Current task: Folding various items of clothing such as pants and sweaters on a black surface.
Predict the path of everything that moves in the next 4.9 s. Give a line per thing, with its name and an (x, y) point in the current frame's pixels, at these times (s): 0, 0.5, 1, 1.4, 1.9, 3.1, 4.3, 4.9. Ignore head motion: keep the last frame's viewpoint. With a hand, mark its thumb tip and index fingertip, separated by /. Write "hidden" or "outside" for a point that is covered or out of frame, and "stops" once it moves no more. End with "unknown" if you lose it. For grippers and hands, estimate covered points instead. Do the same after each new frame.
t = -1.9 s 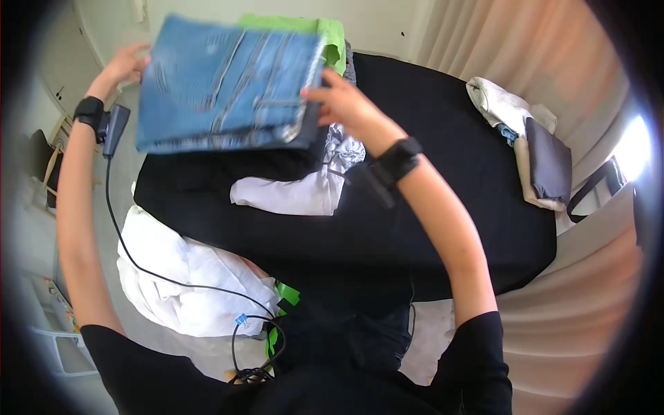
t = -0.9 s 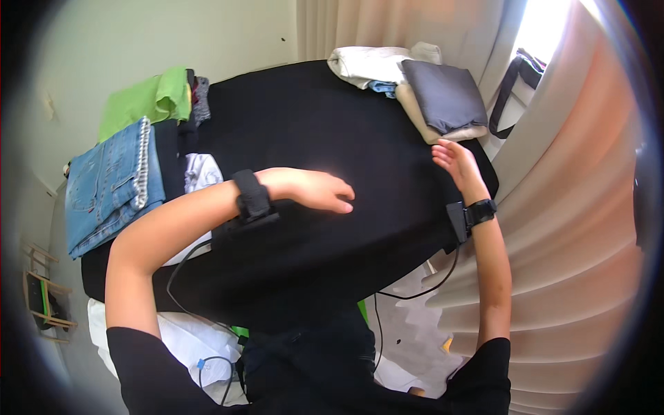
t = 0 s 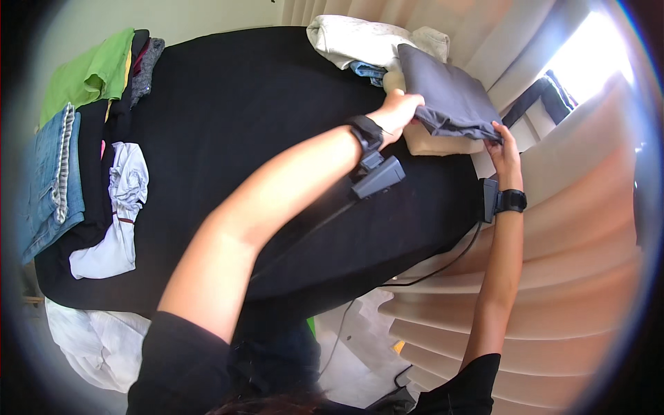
gray pants: (448, 95) (286, 236) (302, 247) (278, 256) (173, 266) (341, 214) (328, 228) (213, 245)
left hand: (427, 98)/(427, 106) (210, 284)/(221, 281) (341, 161)/(378, 160) (280, 122)/(309, 126) (72, 243)/(73, 232) (227, 227)/(230, 209) (351, 162)/(364, 154) (66, 255)/(74, 249)
right hand: (497, 121)/(493, 121) (371, 258)/(369, 238) (378, 264)/(373, 254) (345, 295)/(356, 272) (228, 295)/(224, 268) (468, 184)/(470, 182) (356, 250)/(367, 242) (266, 262)/(285, 218)

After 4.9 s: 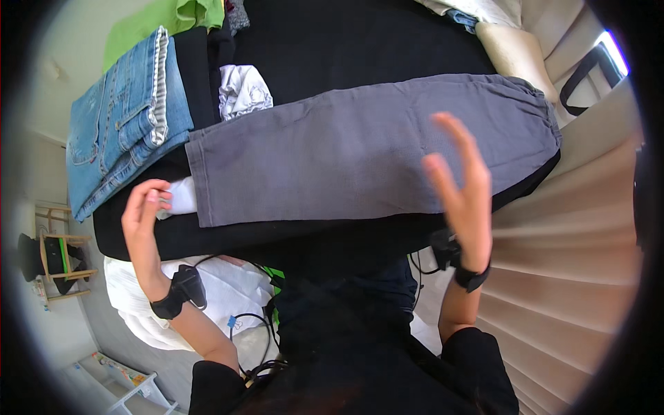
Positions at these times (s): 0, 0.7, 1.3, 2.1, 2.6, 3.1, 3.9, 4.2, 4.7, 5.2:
gray pants: (368, 150) (337, 150) (335, 154) (343, 150) (343, 151) (339, 152) (338, 155) (338, 155) (336, 155) (331, 156)
left hand: (153, 189)/(163, 182) (191, 181)/(196, 172) (195, 171)/(202, 177) (183, 172)/(195, 178) (193, 175)/(199, 171) stops
right hand: (429, 163)/(445, 123) (351, 165)/(387, 119) (254, 188)/(292, 130) (188, 245)/(198, 177) (500, 125)/(507, 108) (467, 133)/(481, 106) unknown

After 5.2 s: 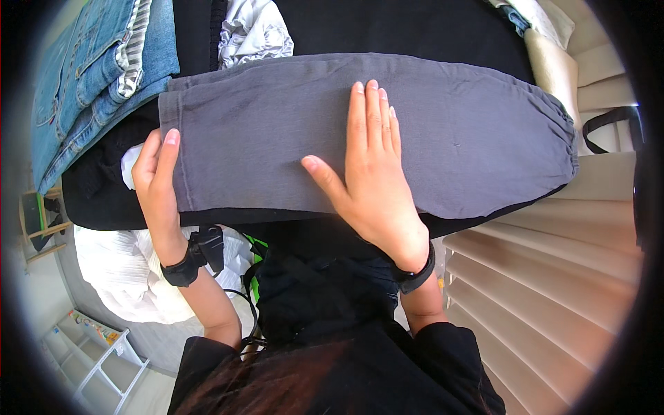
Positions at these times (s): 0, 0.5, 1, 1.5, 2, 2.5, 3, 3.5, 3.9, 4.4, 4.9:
right hand: (313, 160)/(365, 91) (253, 174)/(298, 95) (211, 192)/(246, 110) (201, 203)/(228, 130) (193, 235)/(197, 159) (491, 149)/(517, 130) (440, 128)/(478, 96) (223, 187)/(256, 105) (452, 156)/(483, 119) (519, 161)/(530, 146) (423, 169)/(447, 126)

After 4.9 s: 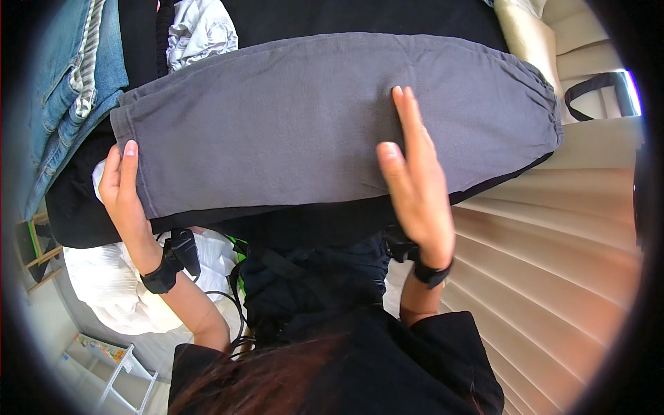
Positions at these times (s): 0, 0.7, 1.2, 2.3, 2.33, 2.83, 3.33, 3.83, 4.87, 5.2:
gray pants: (334, 119) (346, 118) (308, 118) (335, 124) (334, 127) (496, 144) (461, 119) (454, 113) (472, 122) (472, 122)
left hand: (130, 143)/(136, 143) (132, 146)/(138, 137) (136, 148)/(139, 138) (132, 138)/(141, 126) (128, 138)/(140, 123) (385, 11)/(384, 22) (408, 147)/(383, 78) (406, 143)/(398, 86) (398, 137)/(397, 84) (403, 133)/(396, 81)
right hand: (386, 148)/(410, 100) (245, 154)/(305, 83) (292, 124)/(352, 67) (171, 221)/(146, 174) (175, 218)/(148, 172) (452, 118)/(478, 91) (503, 128)/(507, 119) (508, 132)/(513, 134) (459, 115)/(477, 85) (404, 110)/(410, 60)

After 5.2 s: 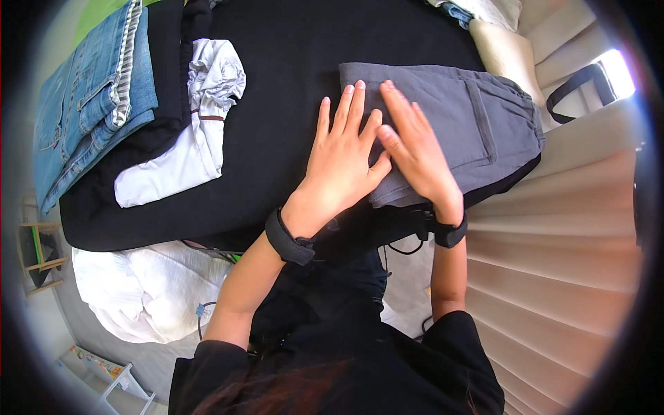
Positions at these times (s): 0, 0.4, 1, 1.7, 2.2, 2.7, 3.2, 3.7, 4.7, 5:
gray pants: (441, 131) (441, 131) (449, 136) (375, 162) (435, 143) (433, 134) (431, 146) (361, 75) (60, 80) (60, 80)
left hand: (385, 152)/(376, 108) (381, 155)/(372, 111) (376, 80)/(368, 75) (173, 65)/(207, 14) (414, 177)/(414, 131) (409, 178)/(410, 135) (390, 173)/(359, 130) (301, 85)/(316, 41) unknown
right hand: (383, 132)/(386, 89) (440, 125)/(452, 100) (424, 193)/(412, 154) (373, 213)/(395, 173) (509, 169)/(528, 167) (432, 158)/(436, 128) (498, 151)/(486, 144) (454, 133)/(435, 100) (204, 5)/(204, 29) (482, 66)/(468, 62)

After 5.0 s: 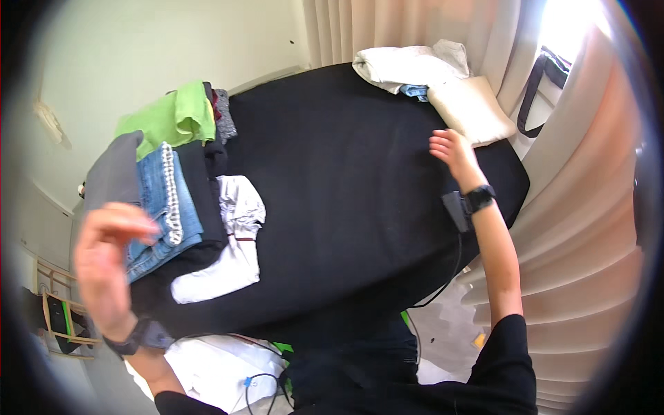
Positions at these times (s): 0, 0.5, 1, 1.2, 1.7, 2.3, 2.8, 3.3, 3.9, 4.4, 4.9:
cream sweater: (471, 109) (471, 109) (473, 113) (464, 133) (416, 211) (423, 215) (393, 212) (329, 255) (321, 256) (330, 132) (343, 156)
left hand: (107, 253)/(136, 220) (453, 136)/(448, 149) (470, 132)/(463, 141) (454, 149)/(448, 160) (385, 246)/(352, 257) (448, 155)/(443, 148) (287, 134)/(298, 97) (216, 288)/(208, 259) (250, 275)/(224, 250) (221, 100)/(210, 90) (264, 146)/(247, 127)
right hand: (446, 131)/(435, 133) (509, 136)/(501, 138) (497, 130)/(493, 129) (491, 162)/(485, 157) (460, 232)/(453, 225) (484, 234)/(474, 228) (425, 290)/(419, 248) (318, 331)/(298, 311) (426, 206)/(434, 200) (462, 93)/(460, 94) (432, 127)/(444, 108)

